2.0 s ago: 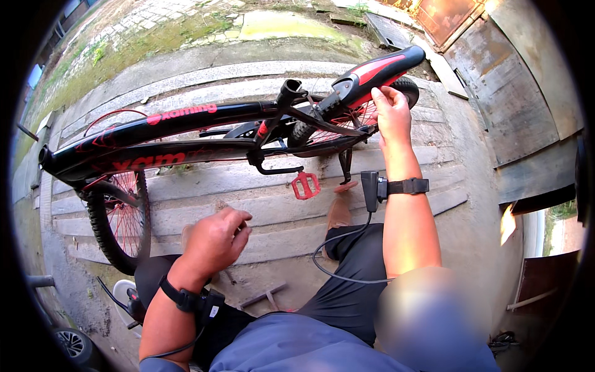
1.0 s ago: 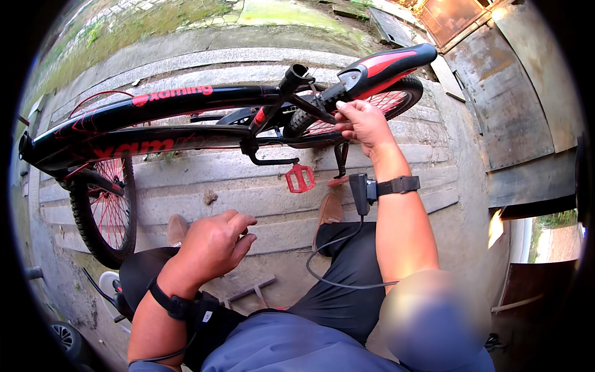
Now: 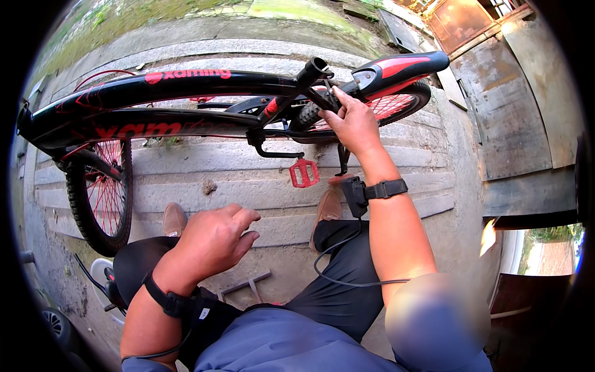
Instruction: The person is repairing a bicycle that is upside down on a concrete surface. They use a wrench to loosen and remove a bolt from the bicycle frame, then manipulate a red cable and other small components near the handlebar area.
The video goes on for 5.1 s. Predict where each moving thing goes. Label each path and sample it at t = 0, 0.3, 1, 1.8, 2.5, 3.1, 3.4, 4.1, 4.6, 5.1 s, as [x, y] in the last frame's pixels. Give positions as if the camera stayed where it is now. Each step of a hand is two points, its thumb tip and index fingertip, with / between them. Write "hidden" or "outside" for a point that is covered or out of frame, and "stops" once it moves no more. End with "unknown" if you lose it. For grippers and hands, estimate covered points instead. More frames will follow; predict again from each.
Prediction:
left hand: [252, 235]/[253, 220] [253, 240]/[250, 223] [251, 226]/[249, 221] [77, 284]/[76, 273] [77, 243]/[77, 230] [86, 264]/[85, 256] [89, 270]/[88, 263] [93, 272]/[92, 268] stops
right hand: [323, 113]/[336, 87] [325, 112]/[335, 88] [342, 107]/[352, 85] [275, 188]/[278, 180] [241, 229]/[243, 219] [222, 262]/[215, 252] [224, 252]/[220, 245] [225, 249]/[226, 245] [215, 250]/[214, 249] [217, 248]/[220, 246]

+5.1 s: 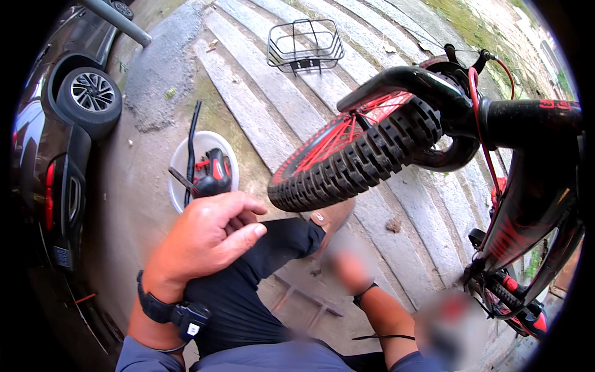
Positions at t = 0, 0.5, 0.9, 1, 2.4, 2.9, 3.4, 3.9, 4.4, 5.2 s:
small metal wrench: [322, 269] [323, 271] [326, 273] [331, 271] outside [507, 309] [514, 297] [502, 313] [501, 309] [507, 311]
left hand: [259, 230]/[259, 214] [257, 230]/[255, 213] [262, 233]/[262, 215] [272, 241]/[273, 220] [455, 360]/[463, 352] [505, 296]/[502, 293] [513, 285]/[508, 280] [498, 305]/[499, 294] [496, 304]/[497, 290] [499, 307]/[504, 294]
right hand: [336, 260]/[337, 259] [332, 258]/[335, 261] [336, 263]/[340, 266] [341, 268]/[344, 268] [473, 365]/[471, 359] [524, 328]/[529, 316] [534, 323]/[536, 315] [511, 309]/[523, 299] [503, 305]/[518, 292] [501, 309]/[520, 293]

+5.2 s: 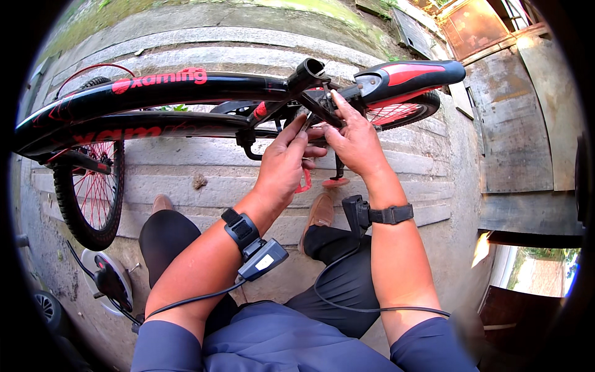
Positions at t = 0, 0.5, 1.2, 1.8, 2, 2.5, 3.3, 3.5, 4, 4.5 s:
small metal wrench: [306, 125] [310, 127] [312, 129] [317, 135] [318, 135] [317, 135] [322, 132] [325, 132] stops
left hand: [304, 132]/[306, 117] [313, 136]/[315, 121] [316, 136]/[319, 120] [325, 148]/[317, 124] [326, 145]/[321, 124] [316, 133]/[323, 128] [324, 134]/[326, 126] [328, 132]/[328, 125] stops

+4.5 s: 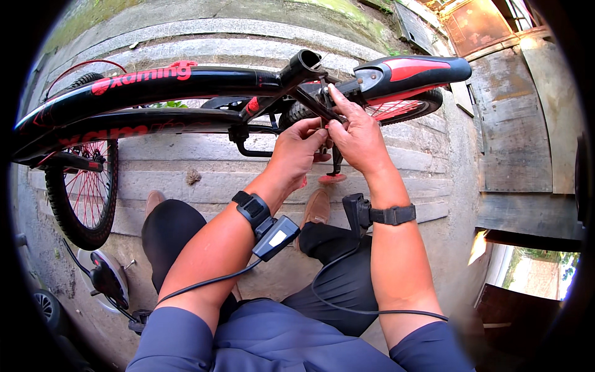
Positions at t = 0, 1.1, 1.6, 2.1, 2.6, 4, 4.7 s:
small metal wrench: [324, 128] [280, 108] [277, 110] [307, 101] hidden hidden hidden
left hand: [327, 128]/[326, 123] [292, 99]/[297, 96] [284, 100]/[296, 106] [313, 93]/[316, 97] [320, 90]/[320, 97] [318, 87]/[317, 95] [318, 86]/[319, 96]

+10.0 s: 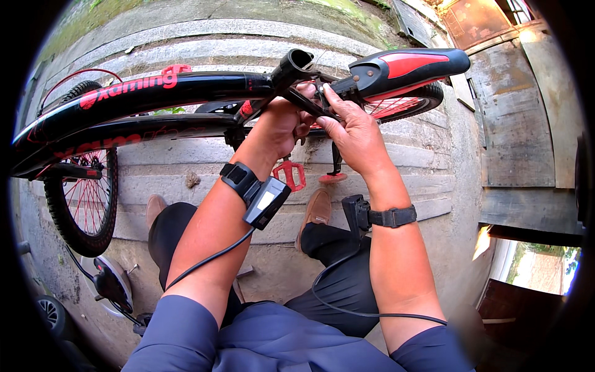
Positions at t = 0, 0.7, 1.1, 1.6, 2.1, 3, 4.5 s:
bolt with washer: [322, 89] [322, 89] [322, 89] [324, 91] [322, 89] [337, 86] [286, 137]
left hand: [314, 86]/[312, 94] [315, 92]/[314, 98] [317, 91]/[316, 97] [317, 93]/[314, 98] [318, 92]/[314, 98] [313, 93]/[314, 99] [176, 211]/[196, 193]

